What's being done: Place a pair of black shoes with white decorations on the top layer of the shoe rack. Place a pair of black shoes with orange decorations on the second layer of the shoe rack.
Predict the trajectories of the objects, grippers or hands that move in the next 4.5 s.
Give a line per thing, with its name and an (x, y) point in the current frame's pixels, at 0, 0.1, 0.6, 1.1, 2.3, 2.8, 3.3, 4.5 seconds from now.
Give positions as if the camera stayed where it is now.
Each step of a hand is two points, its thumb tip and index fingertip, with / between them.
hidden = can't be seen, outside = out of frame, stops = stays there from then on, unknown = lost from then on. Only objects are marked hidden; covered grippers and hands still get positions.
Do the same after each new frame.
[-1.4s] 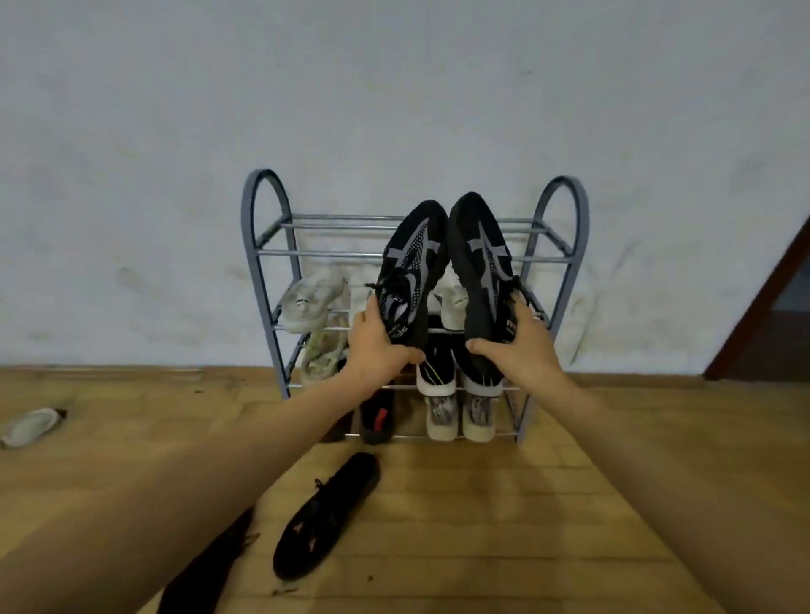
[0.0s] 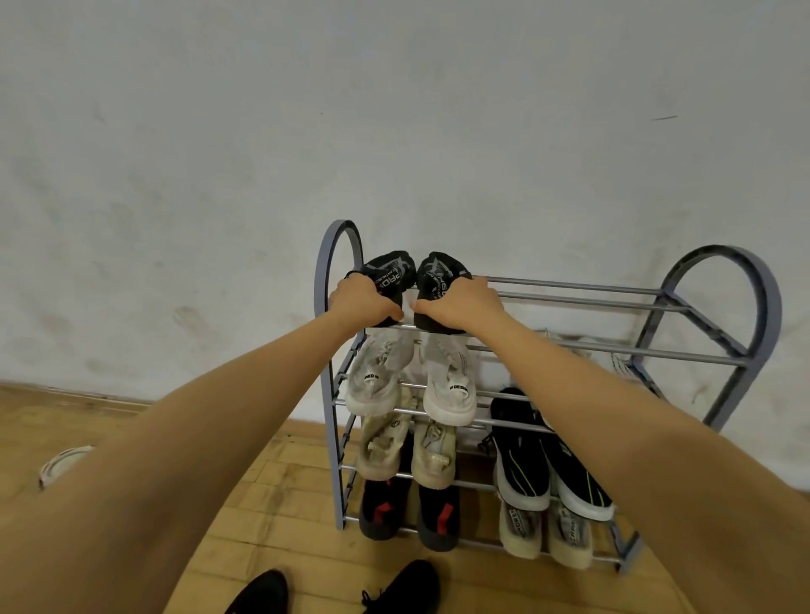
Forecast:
black shoe with orange decorations: (259, 598) (259, 598) (259, 598) (259, 598) outside outside outside outside
black shoe with orange decorations: (405, 592) (405, 592) (405, 592) (405, 592) outside outside outside outside
left hand: (405, 317)/(374, 296) (405, 315)/(371, 291) (410, 322)/(364, 282) (381, 342)/(370, 300) outside outside outside outside
right hand: (411, 299)/(452, 292) (415, 302)/(451, 293) (419, 318)/(443, 308) (441, 334)/(445, 311) outside/(410, 609) outside/(438, 610) outside outside

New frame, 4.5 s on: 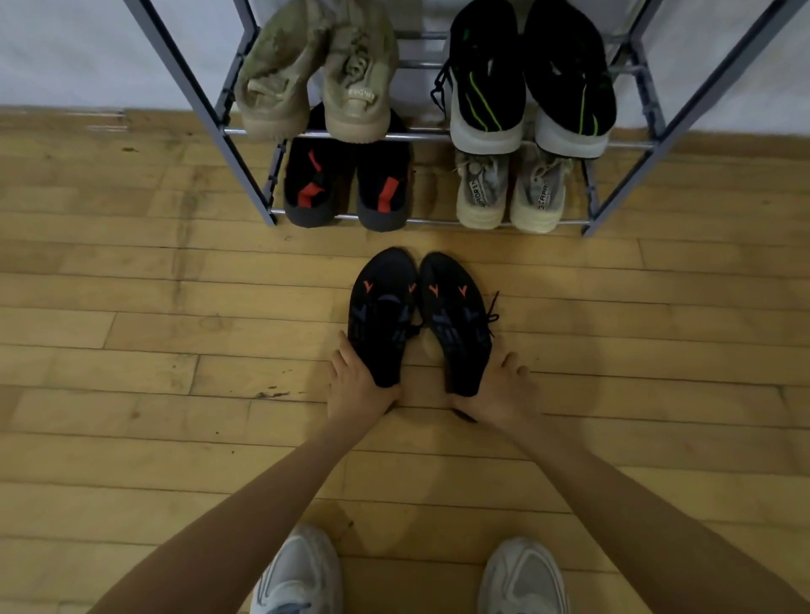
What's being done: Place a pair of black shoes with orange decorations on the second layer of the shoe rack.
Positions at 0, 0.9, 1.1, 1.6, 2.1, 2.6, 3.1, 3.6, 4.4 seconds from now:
black shoe with orange decorations: (381, 322) (394, 316) (397, 262) hidden hidden hidden outside outside outside
black shoe with orange decorations: (457, 327) (466, 314) (491, 264) hidden hidden hidden outside outside hidden
left hand: (406, 384)/(337, 333) (425, 397)/(374, 356) (424, 373)/(370, 320) (487, 107)/outside unknown
right hand: (442, 395)/(498, 333) (433, 393)/(482, 346) (451, 376)/(505, 315) (672, 81)/outside unknown

